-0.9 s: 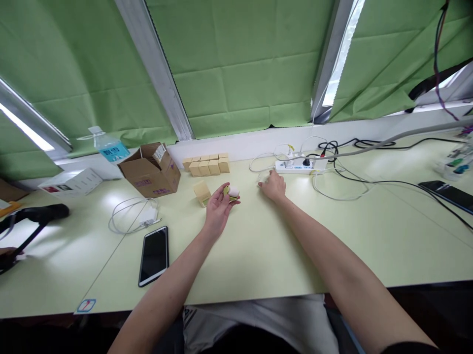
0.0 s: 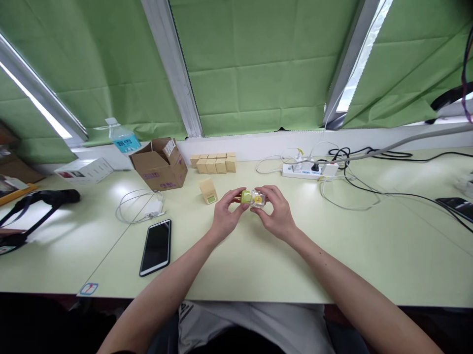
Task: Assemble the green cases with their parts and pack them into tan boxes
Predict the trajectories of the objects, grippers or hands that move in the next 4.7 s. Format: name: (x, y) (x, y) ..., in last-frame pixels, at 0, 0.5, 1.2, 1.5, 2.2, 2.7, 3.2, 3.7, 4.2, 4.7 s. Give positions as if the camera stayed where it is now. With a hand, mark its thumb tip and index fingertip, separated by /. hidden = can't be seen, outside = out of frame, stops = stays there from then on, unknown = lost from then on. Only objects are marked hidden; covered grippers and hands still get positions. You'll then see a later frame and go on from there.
green case with white part: (246, 198) (248, 199) (254, 202) (255, 202) (266, 192) (268, 192) (271, 187) (262, 198) (253, 204) (255, 205)
small open tan box: (208, 191) (208, 191) (208, 191) (208, 191) (208, 186) (244, 211) (247, 211) (250, 212) (253, 220) (253, 219)
left hand: (249, 202)/(246, 189) (251, 204)/(249, 192) (248, 205)/(250, 194) (250, 204)/(249, 195) (218, 192)/(203, 177) (242, 216)/(245, 192) (246, 207)/(240, 198) (244, 207)/(249, 204) (248, 214)/(256, 202) (244, 213)/(257, 201)
right hand: (253, 206)/(254, 191) (251, 209)/(253, 190) (250, 210)/(252, 194) (250, 210)/(254, 196) (260, 197)/(265, 186) (261, 197)/(267, 183) (266, 188)/(266, 182) (259, 209)/(255, 191) (249, 212)/(249, 194) (257, 211)/(249, 196)

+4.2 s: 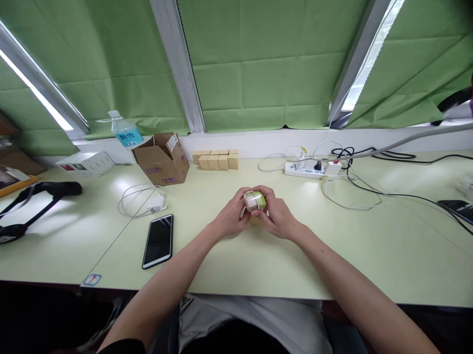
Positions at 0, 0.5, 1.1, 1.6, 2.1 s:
right hand: (252, 209)/(252, 191) (260, 208)/(252, 193) (271, 215)/(248, 198) (263, 214)/(255, 211) (266, 208)/(255, 200)

